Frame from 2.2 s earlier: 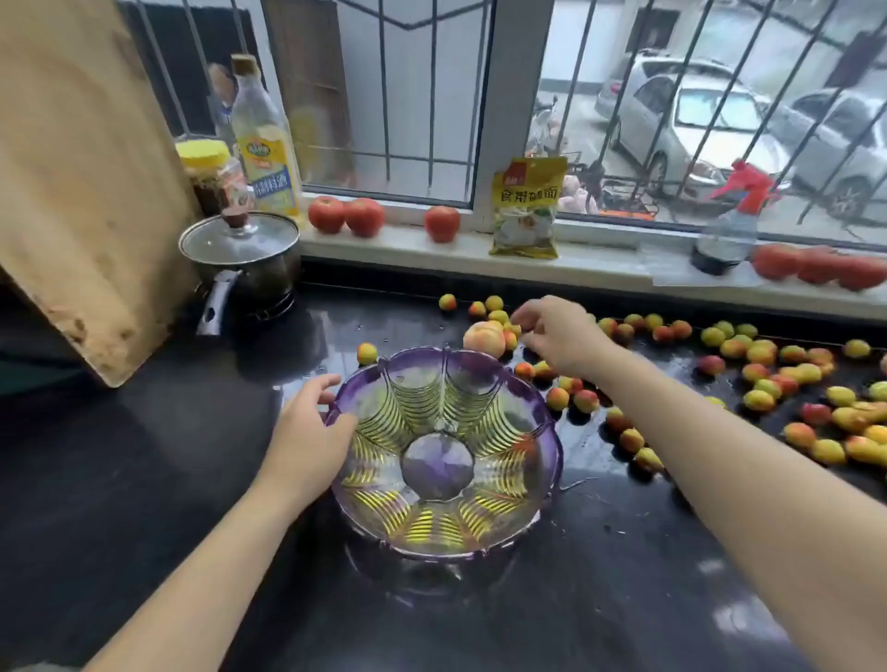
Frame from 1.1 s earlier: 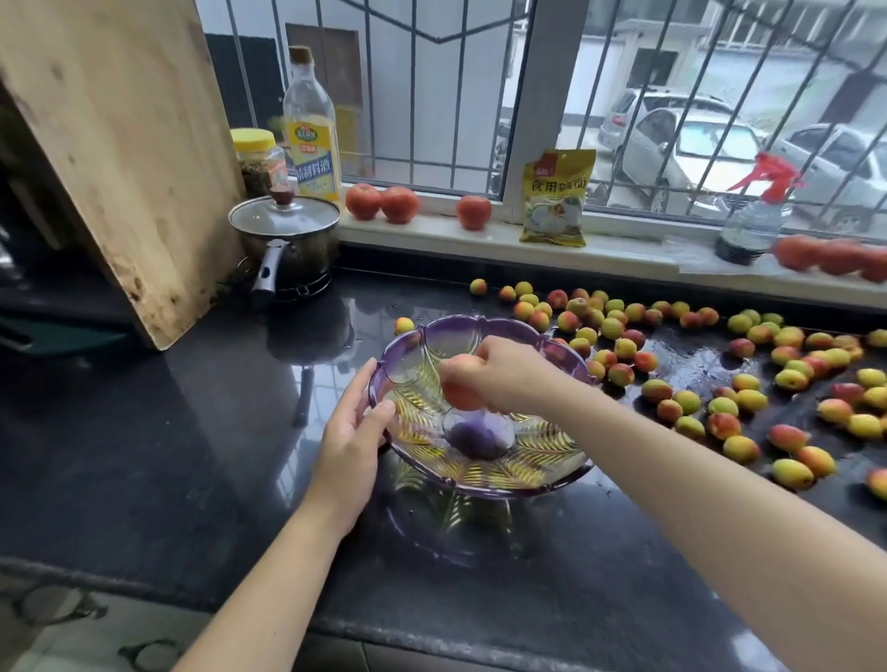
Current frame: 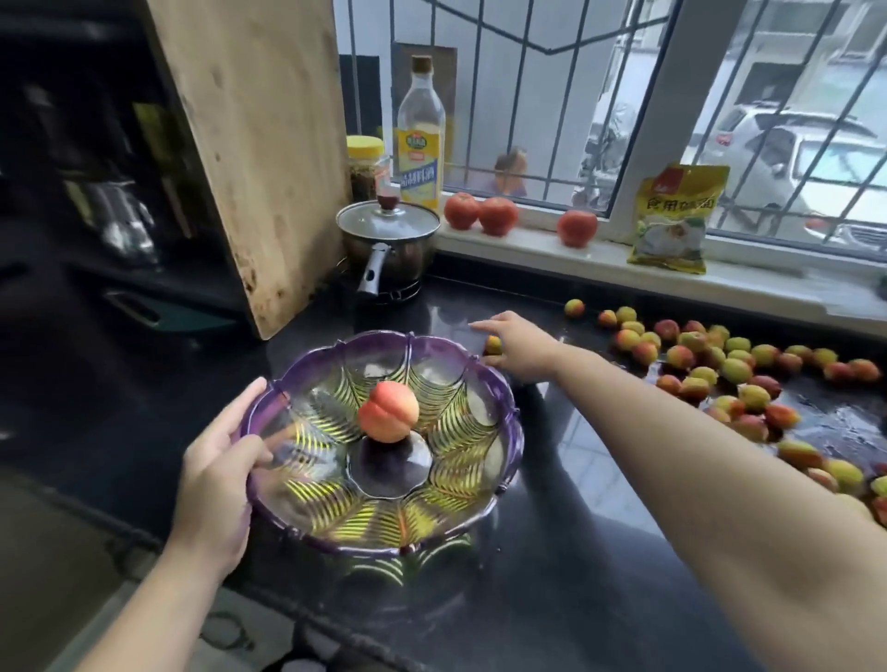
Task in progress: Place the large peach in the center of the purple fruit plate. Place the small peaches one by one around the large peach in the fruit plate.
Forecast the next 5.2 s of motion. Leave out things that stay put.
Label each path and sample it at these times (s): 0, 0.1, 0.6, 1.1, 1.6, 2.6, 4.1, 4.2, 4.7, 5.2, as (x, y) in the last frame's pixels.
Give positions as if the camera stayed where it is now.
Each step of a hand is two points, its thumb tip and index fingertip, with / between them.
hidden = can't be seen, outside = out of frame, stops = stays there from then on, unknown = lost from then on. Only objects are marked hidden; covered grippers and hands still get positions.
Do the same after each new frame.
purple fruit plate: (384, 443) (385, 444) (557, 434) (596, 434) (585, 433) (564, 433) (511, 395) (512, 396) (514, 399) (515, 402)
small yellow-red peach: (493, 345) (486, 348) (638, 374) (575, 400) (510, 426) stops
left hand: (256, 462)/(265, 391) (256, 460)/(268, 391) (465, 443)/(451, 376) (495, 403)/(484, 359) (484, 425)/(500, 378) (468, 419)/(478, 370) (429, 361)/(453, 326) (431, 362)/(459, 333) (420, 378)/(451, 329) (422, 339)/(420, 379)
right hand: (480, 364)/(473, 331) (477, 362)/(471, 349) (611, 381)/(608, 370) (568, 395)/(566, 379) (752, 383)/(733, 384) (570, 400)/(580, 398) (666, 311)/(668, 302) (593, 309)/(591, 297) (583, 304)/(564, 307) (584, 318)/(560, 296)

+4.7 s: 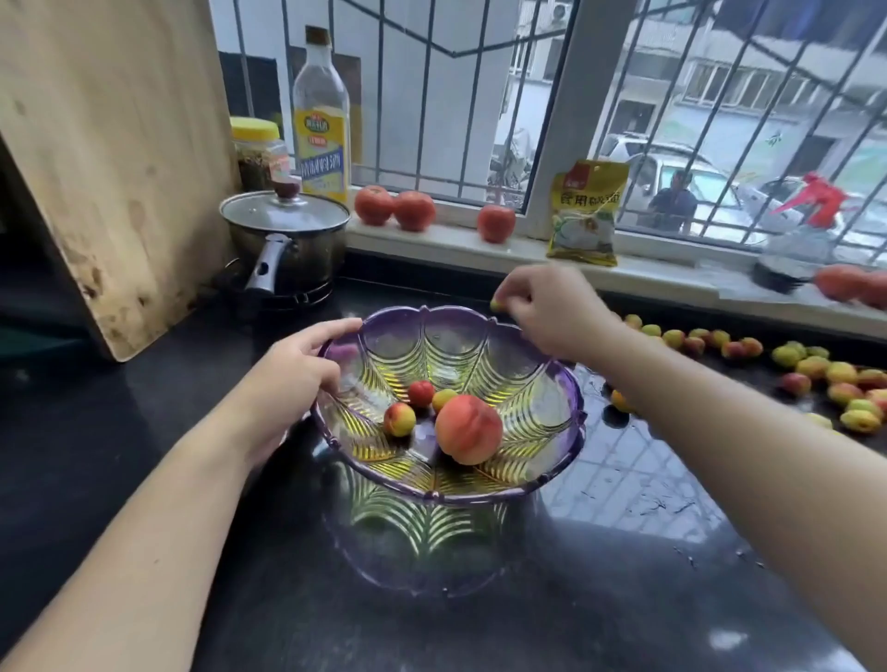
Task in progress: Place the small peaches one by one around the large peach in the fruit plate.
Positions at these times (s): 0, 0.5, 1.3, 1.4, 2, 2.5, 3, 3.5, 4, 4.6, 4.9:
purple fruit plate: (449, 405) (452, 408) (497, 409) (497, 408) (493, 408) (494, 407) (491, 407) (489, 406) (469, 390) (442, 368) (447, 370)
small green-red peach: (496, 306) (497, 304) (527, 370) (534, 384) (440, 368) stops
small yellow-orange peach: hidden hidden hidden hidden (631, 400) (627, 397) (572, 336) (472, 359) stops
left hand: (336, 390)/(370, 329) (335, 342)/(334, 391) (425, 396)/(394, 440) (423, 398)/(391, 440) (412, 391)/(381, 434) (411, 389)/(380, 432) (412, 391)/(381, 432) (406, 387)/(378, 429) (389, 378)/(362, 418) (375, 362)/(350, 405) (386, 367)/(360, 412)
right hand: (514, 294)/(494, 299) (511, 314)/(486, 293) (510, 365)/(510, 357) (505, 361)/(506, 359) (615, 321)/(602, 329) (621, 407)/(624, 380) (561, 343)/(553, 316) (544, 345)/(525, 333) (627, 351)/(607, 350) (540, 346)/(543, 330) (546, 291)/(551, 271)

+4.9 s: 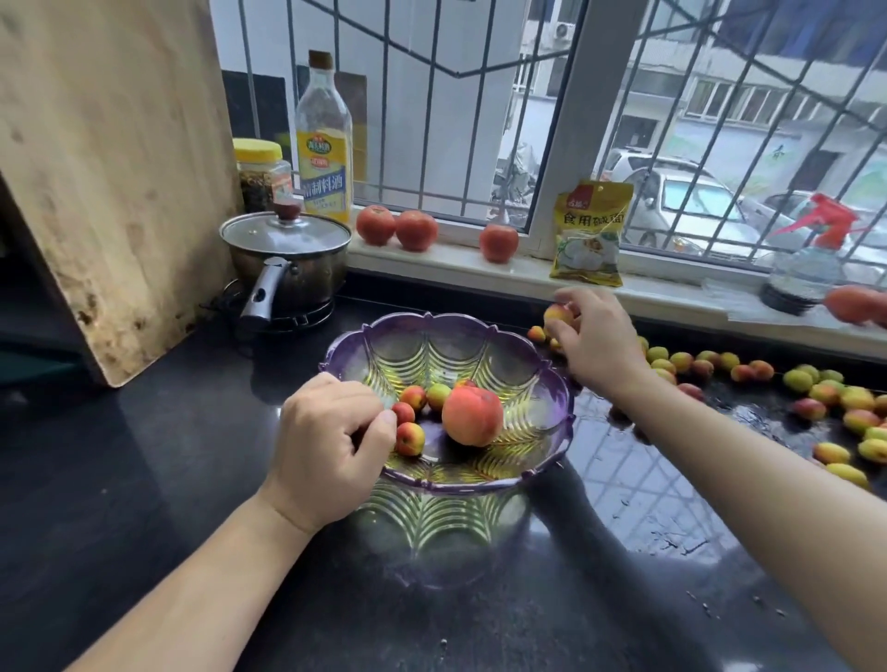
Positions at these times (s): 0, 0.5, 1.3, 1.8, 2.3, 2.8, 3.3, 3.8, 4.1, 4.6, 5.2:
purple fruit plate: (446, 402) (459, 417) (460, 415) (460, 415) (456, 418) (435, 406) (433, 396) (434, 397) (430, 402) (430, 401) (433, 395)
small red and yellow peach: (559, 319) (504, 461) (443, 439) stops
small yellow-green peach: hidden (640, 416) (629, 402) (613, 346) (508, 462) (470, 437) stops
small reddish peach: (536, 335) (536, 335) (536, 335) (536, 335) (536, 335) (536, 335) (530, 327) (522, 317) (513, 432) (496, 422) (496, 422)
left hand: (383, 399)/(356, 447) (368, 396)/(349, 444) (384, 401)/(358, 453) (382, 401)/(356, 453) (386, 403)/(362, 453) (363, 392)/(343, 447) (359, 383)/(339, 436) (365, 385)/(345, 435) (367, 389)/(344, 438) (356, 385)/(335, 437) (361, 380)/(340, 430)
right hand: (550, 315)/(555, 295) (490, 450)/(513, 442) (648, 413)/(651, 394) (606, 344)/(610, 340) (491, 447)/(520, 439) (604, 340)/(592, 343) (524, 335)/(519, 325) (511, 313)/(521, 303) (501, 428)/(503, 419) (600, 340)/(589, 347) (548, 327)/(566, 318)

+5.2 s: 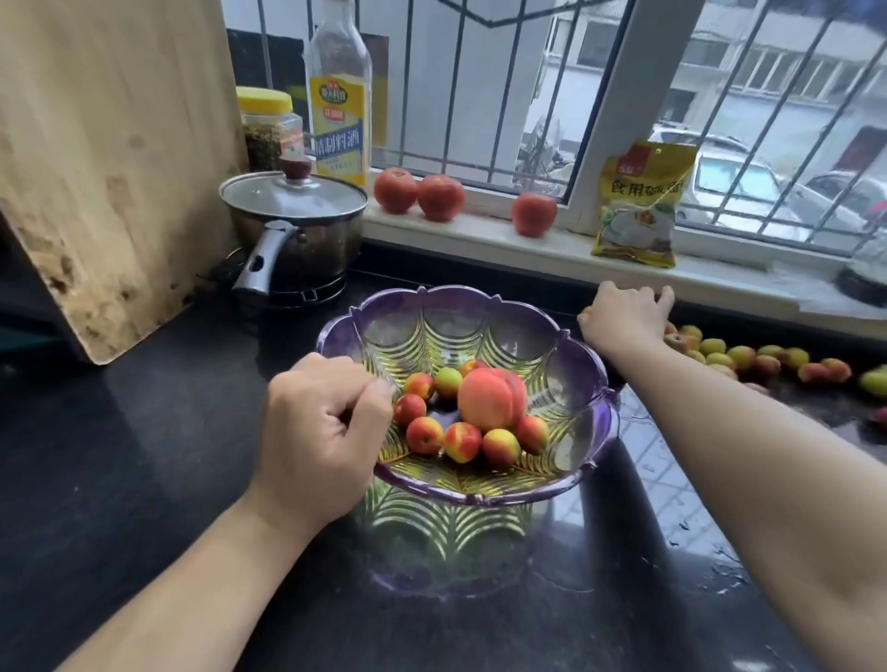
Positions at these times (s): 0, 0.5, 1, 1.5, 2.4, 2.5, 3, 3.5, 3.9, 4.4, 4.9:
purple fruit plate: (464, 395) (475, 397) (479, 393) (475, 390) (470, 376) stops
small yellow peach: hidden hidden (578, 376) (565, 398) stops
small greenish peach: hidden hidden hidden hidden (620, 318) (637, 289) (558, 349) (519, 355) stops
small orange peach: (624, 361) (624, 361) (624, 361) (624, 361) (624, 361) (624, 361) (624, 361) (624, 361) (628, 358) (579, 343) (612, 373)
left hand: (376, 372)/(349, 435) (377, 374)/(349, 441) (377, 373)/(346, 433) (374, 365)/(346, 431) (377, 360)/(349, 425) (376, 359)/(346, 423) (370, 362)/(345, 421) (352, 358)/(354, 411) (353, 359)/(362, 411) (360, 362)/(379, 391) (360, 373)/(388, 387)
right hand: (588, 312)/(609, 303) (589, 313)/(599, 295) (563, 382)/(556, 360) (602, 305)/(586, 301) (593, 338)/(595, 316) (617, 313)/(617, 281) (539, 351)/(533, 334) (674, 333)/(654, 318) (607, 362)/(629, 342) (541, 349)/(531, 325) (602, 290)/(586, 288)

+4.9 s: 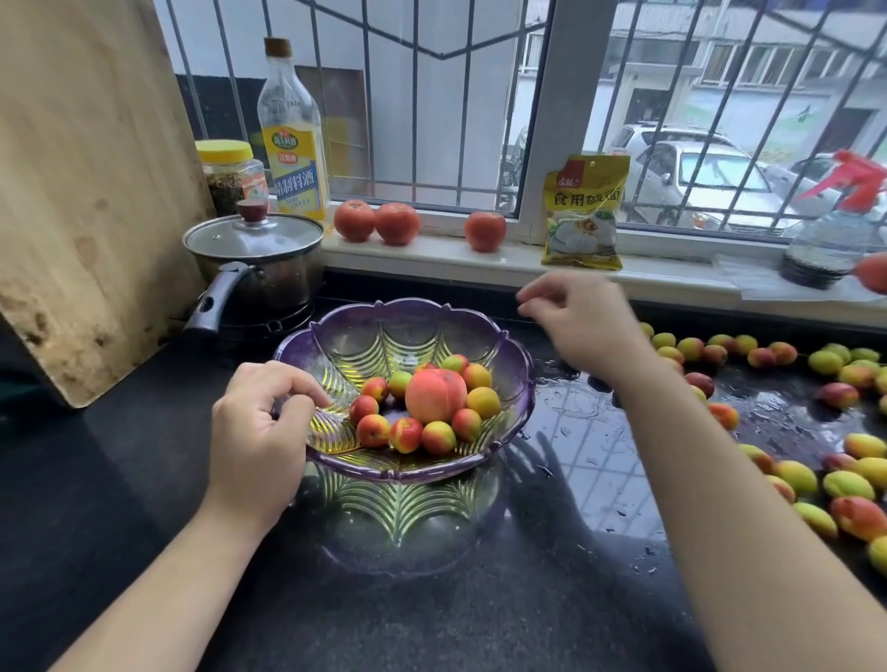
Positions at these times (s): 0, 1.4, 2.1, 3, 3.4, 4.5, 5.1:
purple fruit plate: (402, 391) (430, 396) (436, 393) (430, 368) (443, 378) stops
small yellow peach: hidden (424, 374) (434, 407) stops
small yellow-red peach: (609, 363) (609, 363) (609, 363) (581, 306) (526, 317) (493, 406) (493, 406)
small yellow peach: (633, 384) (633, 384) (633, 384) (633, 384) (633, 384) (629, 376) (491, 404)
left hand: (302, 395)/(329, 406) (284, 396)/(329, 388) (342, 395)/(374, 404) (443, 450)/(409, 443) (418, 424)/(397, 444) (402, 404)/(386, 445) (406, 402)/(385, 447)
right hand: (530, 299)/(517, 298) (417, 374)/(405, 358) (645, 352)/(648, 356) (569, 305)/(581, 300) (514, 324)/(522, 310) (618, 385)/(638, 375) (478, 409)/(501, 402)

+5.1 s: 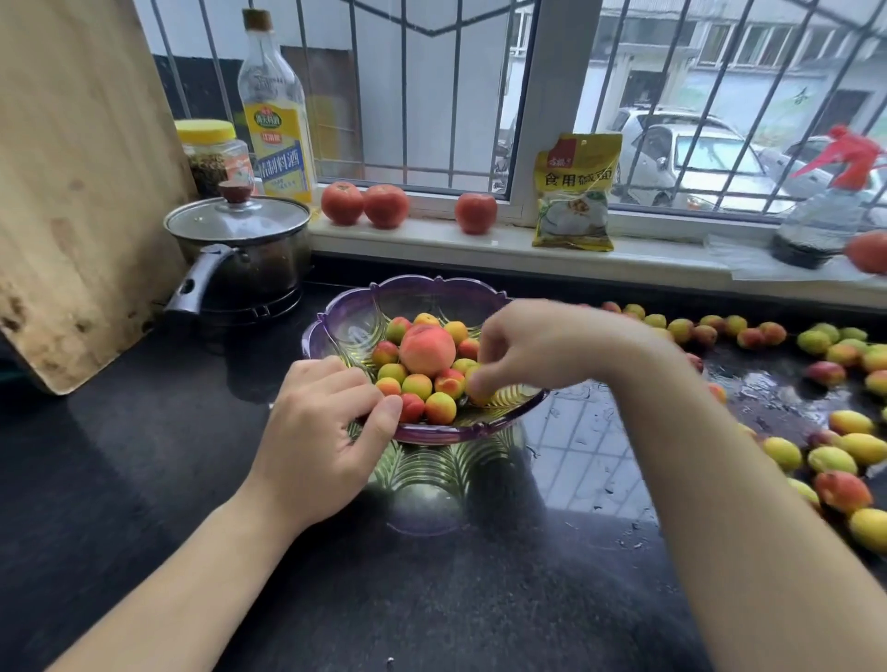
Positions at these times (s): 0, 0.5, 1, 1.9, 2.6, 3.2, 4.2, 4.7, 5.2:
small yellow peach: (478, 384) (472, 403) stops
small green-red peach: hidden hidden hidden (538, 277) (492, 364) stops
small red peach: (581, 316) (581, 316) (581, 316) (581, 316) (581, 316) (598, 344) (500, 332) stops
left hand: (391, 382)/(372, 428) (391, 381)/(373, 428) (379, 379)/(361, 428) (379, 382)/(361, 429) (379, 379)/(362, 428) (379, 380)/(365, 428) (378, 379)/(360, 429) (430, 415)/(419, 425) (492, 385)/(457, 426)
right hand: (465, 390)/(489, 383) (564, 294)/(564, 305) (639, 331)/(646, 309) (530, 272)/(532, 272) (616, 312)/(598, 299) (594, 299)/(598, 278) (487, 331)/(486, 318) (658, 332)/(630, 332) (655, 398)/(636, 383)

